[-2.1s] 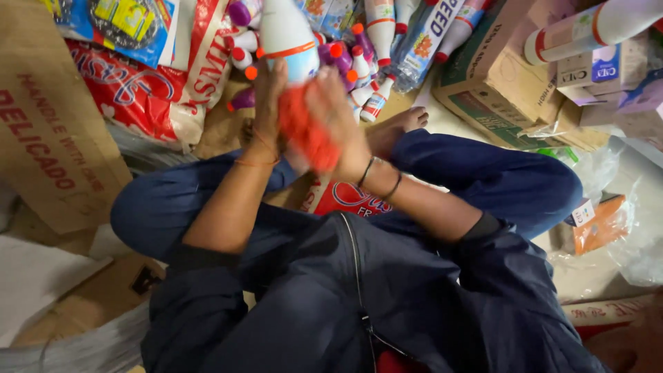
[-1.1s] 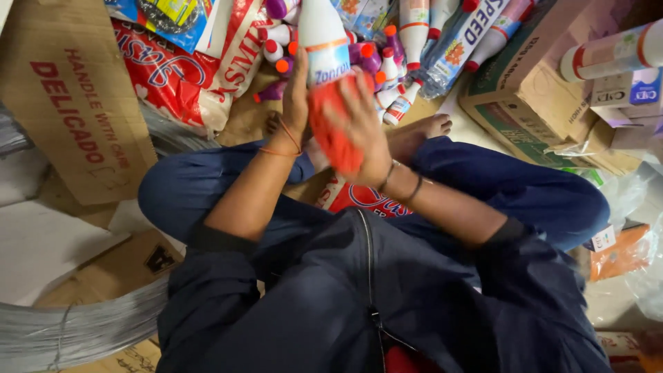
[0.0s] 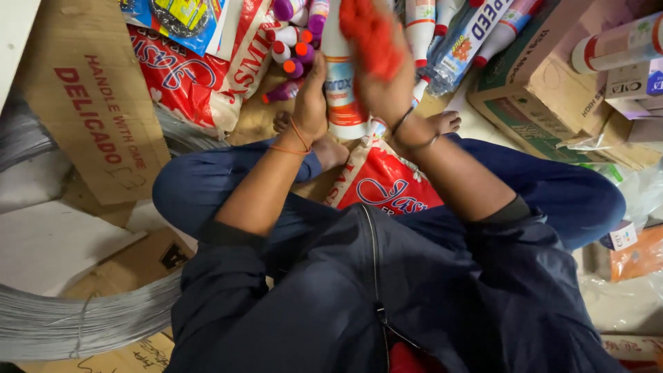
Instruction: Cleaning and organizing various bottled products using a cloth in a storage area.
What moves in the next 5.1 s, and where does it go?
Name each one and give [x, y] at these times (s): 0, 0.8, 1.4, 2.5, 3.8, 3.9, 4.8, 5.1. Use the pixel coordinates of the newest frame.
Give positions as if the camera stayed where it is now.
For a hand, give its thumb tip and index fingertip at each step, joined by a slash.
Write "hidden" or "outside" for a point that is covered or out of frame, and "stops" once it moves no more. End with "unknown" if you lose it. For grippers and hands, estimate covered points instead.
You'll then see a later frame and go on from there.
white Zonrox bleach bottle with red cap: [341, 64] [332, 48] [333, 56] [349, 68] [341, 58] [334, 48] [340, 54] [335, 47]
red cloth: [370, 36] [340, 118] [341, 115] [367, 25] [364, 35] [339, 100] [347, 87] [344, 66]
left hand: [314, 59]/[342, 52] [306, 47]/[331, 39] [329, 81]/[328, 59] [321, 68]/[344, 55] [321, 58]/[337, 47] [304, 46]/[338, 42] [319, 54]/[331, 38] [308, 56]/[332, 47]
right hand: [348, 51]/[357, 18] [328, 137]/[334, 93] [325, 143]/[339, 89] [346, 39]/[352, 2] [351, 49]/[360, 14] [336, 105]/[346, 65] [341, 116]/[333, 69] [333, 83]/[341, 36]

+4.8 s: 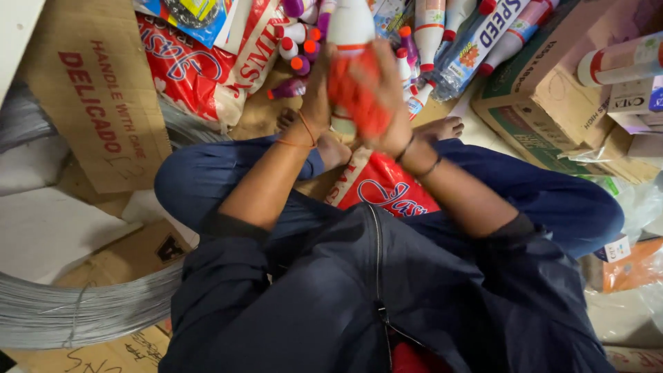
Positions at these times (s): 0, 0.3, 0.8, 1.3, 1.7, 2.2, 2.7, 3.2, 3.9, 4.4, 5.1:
white Zonrox bleach bottle with red cap: [350, 57] [345, 50] [365, 74] [362, 75] [369, 82] [334, 58] [319, 42] [321, 18] [360, 11] [389, 68] [367, 78]
red cloth: [357, 91] [354, 70] [401, 33] [417, 39] [424, 55] [387, 68] [383, 68] [398, 52] [447, 44] [372, 68] [395, 83]
left hand: [329, 57]/[341, 41] [319, 58]/[342, 50] [344, 73]/[360, 66] [362, 84]/[365, 58] [366, 90]/[371, 67] [341, 73]/[327, 44] [318, 52]/[311, 34] [342, 47]/[312, 0] outside [355, 69]/[355, 23] [372, 65]/[353, 22]
right hand: [350, 120]/[344, 73] [343, 87]/[353, 41] [374, 55]/[383, 24] [386, 60]/[391, 28] [394, 75]/[410, 41] [363, 81]/[380, 47] [364, 85]/[378, 49] [394, 42]/[392, 38] [420, 50]/[437, 22] [345, 124]/[370, 37] [376, 118]/[380, 60]

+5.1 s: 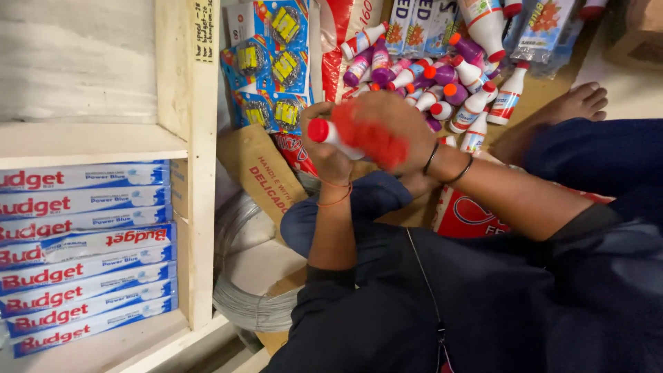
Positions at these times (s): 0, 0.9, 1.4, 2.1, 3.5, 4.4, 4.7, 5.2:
white Zonrox bleach bottle with red cap: [350, 140] [355, 144] [349, 122] [388, 137] [381, 140] [382, 138] [380, 134] [388, 139]
red cloth: [369, 135] [376, 110] [397, 121] [382, 107] [371, 133] [397, 86] [398, 83] [388, 103]
left hand: [336, 137]/[329, 105] [333, 143]/[321, 92] [328, 102]/[313, 90] [371, 132]/[360, 112] [367, 133]/[376, 117] [368, 138]/[373, 118] [351, 130]/[362, 111] [365, 134]/[380, 121]
right hand: [363, 168]/[347, 126] [366, 121]/[365, 106] [379, 116]/[380, 109] [373, 118]/[368, 97] [368, 146]/[362, 124] [391, 99]/[392, 82] [393, 91]/[393, 68] [381, 121]/[369, 100]

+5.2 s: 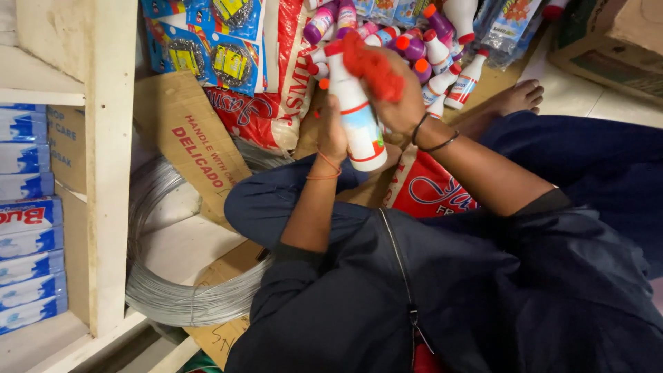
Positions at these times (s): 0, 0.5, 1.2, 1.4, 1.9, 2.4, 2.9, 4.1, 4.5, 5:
white Zonrox bleach bottle with red cap: [354, 110] [357, 105] [357, 109] [348, 109] [351, 107] [355, 107] [352, 107] [359, 97] [353, 90] [378, 67]
red cloth: [372, 67] [379, 54] [369, 72] [338, 98] [341, 94] [352, 87] [356, 78] [357, 71] [339, 102] outside
left hand: [331, 102]/[347, 89] [343, 100]/[348, 82] [337, 100]/[348, 84] [332, 99]/[340, 77] [347, 108]/[337, 86] [346, 109]/[338, 89] [334, 100]/[336, 76] [332, 91]/[344, 71] [339, 90]/[339, 69] [341, 58]/[378, 44]
right hand: [359, 88]/[351, 61] [372, 71]/[374, 51] [356, 94]/[361, 53] [333, 138]/[327, 94] [341, 123]/[333, 87] [346, 115]/[343, 79] [349, 102]/[346, 69] [350, 93]/[340, 64] [345, 124]/[328, 87] outside

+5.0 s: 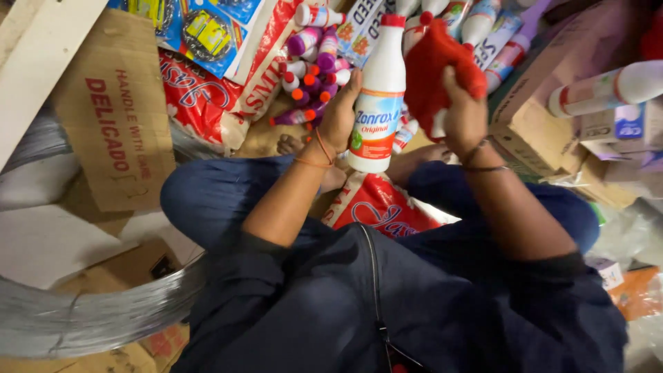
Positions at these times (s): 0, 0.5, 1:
white Zonrox bleach bottle with red cap: [379, 97] [375, 69] [365, 82]
red cloth: [440, 73] [385, 125] [376, 130]
left hand: [355, 75]/[383, 80] [358, 55]/[385, 55] [359, 68]/[366, 63]
right hand: [451, 74]/[449, 68] [375, 154]/[377, 120] [367, 167]/[366, 128]

